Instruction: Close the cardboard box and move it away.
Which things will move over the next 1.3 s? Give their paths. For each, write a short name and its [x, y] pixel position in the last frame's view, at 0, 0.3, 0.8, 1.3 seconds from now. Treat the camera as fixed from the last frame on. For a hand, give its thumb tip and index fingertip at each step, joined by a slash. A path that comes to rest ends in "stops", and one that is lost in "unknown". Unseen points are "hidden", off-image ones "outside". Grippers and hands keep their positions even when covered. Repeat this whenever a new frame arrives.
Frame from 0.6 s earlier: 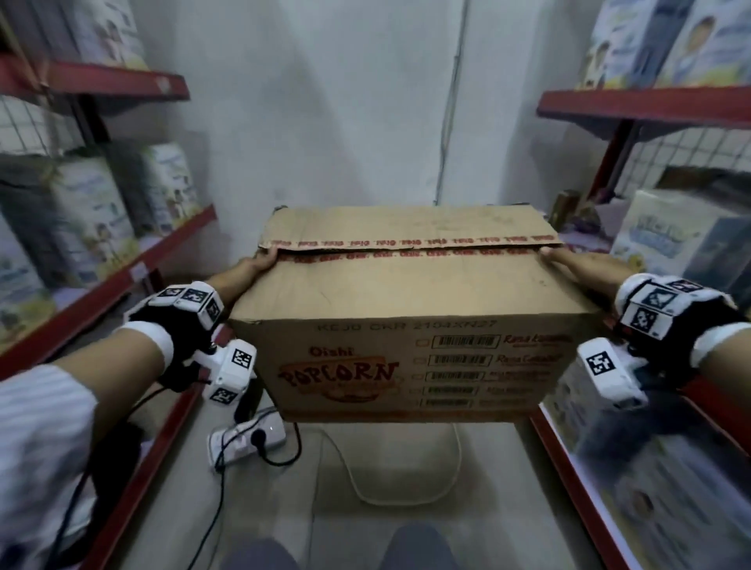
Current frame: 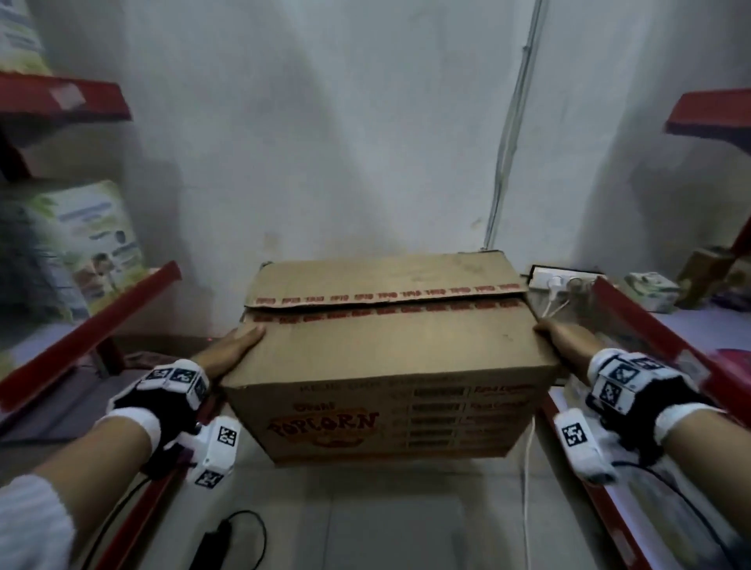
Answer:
brown Oishi Popcorn cardboard box: [390, 358] [380, 340] [383, 355] [383, 354]
left hand: [266, 328]/[265, 334] [300, 328]/[290, 313] [314, 346]/[305, 334] [316, 338]/[294, 337]
right hand: [536, 325]/[536, 339] [466, 337]/[472, 324] [462, 350]/[471, 336] [460, 346]/[487, 346]

